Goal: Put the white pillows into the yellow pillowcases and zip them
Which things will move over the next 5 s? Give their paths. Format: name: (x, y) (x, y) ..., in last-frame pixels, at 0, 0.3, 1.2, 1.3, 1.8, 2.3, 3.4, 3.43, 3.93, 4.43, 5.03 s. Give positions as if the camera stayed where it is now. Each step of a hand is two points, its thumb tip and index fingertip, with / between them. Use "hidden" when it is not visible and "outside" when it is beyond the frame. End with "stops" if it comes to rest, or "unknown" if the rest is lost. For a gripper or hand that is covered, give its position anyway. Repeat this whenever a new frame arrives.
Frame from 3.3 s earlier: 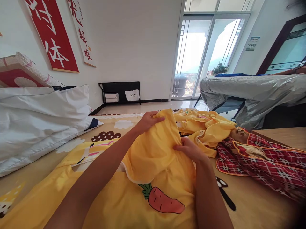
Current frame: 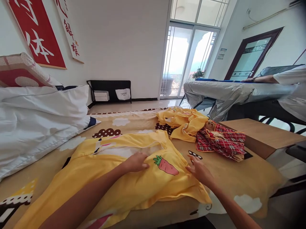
yellow pillowcase with carrot and rabbit print: (127, 180) (114, 169) (112, 174) (112, 174) (110, 175) (112, 177) (114, 172) (114, 172) (116, 171) (114, 176) (116, 177)
white pillow: (124, 152) (124, 152) (124, 152) (124, 152) (124, 152) (128, 156) (131, 156) (131, 156) (130, 158) (131, 161) (131, 162)
left hand: (148, 167)/(147, 164) (156, 186)/(152, 184) (174, 190)/(178, 183) (177, 184)/(176, 182) (178, 191)/(175, 167) (192, 186)/(192, 186) (186, 185)/(192, 182) (185, 181)/(191, 181) (183, 175)/(183, 167) (191, 195)/(185, 184) (187, 184)/(186, 185)
right hand: (184, 166)/(183, 156) (163, 183)/(155, 173) (190, 205)/(187, 206) (193, 202)/(191, 204) (195, 203)/(196, 210) (200, 202)/(201, 215) (188, 187)/(198, 199) (189, 188)/(198, 200) (190, 189)/(200, 201) (191, 185)/(200, 198) (198, 205)/(200, 212)

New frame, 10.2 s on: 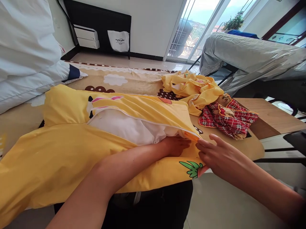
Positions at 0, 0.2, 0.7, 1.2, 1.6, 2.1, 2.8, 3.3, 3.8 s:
yellow pillowcase with carrot and rabbit print: (112, 145) (114, 144) (114, 144) (108, 138) (118, 154) (115, 150) (117, 153) (118, 152) (119, 148)
white pillow: (127, 127) (128, 127) (127, 127) (125, 124) (121, 120) (129, 126) (123, 129) stops
left hand: (184, 150)/(189, 145) (183, 150)/(187, 144) (183, 149)/(185, 140) unknown
right hand: (201, 155)/(206, 160) (204, 156)/(206, 161) (205, 154)/(206, 161) (197, 127)/(192, 116) (181, 142)/(182, 140) (185, 151)/(185, 152) (195, 163)/(190, 162) (182, 134)/(183, 141) unknown

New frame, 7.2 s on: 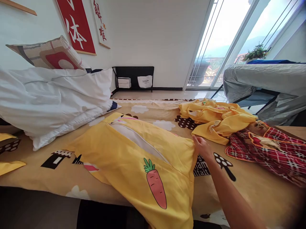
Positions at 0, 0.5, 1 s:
right hand: (195, 136)/(194, 140) (185, 134)/(187, 141) (167, 129)/(169, 133)

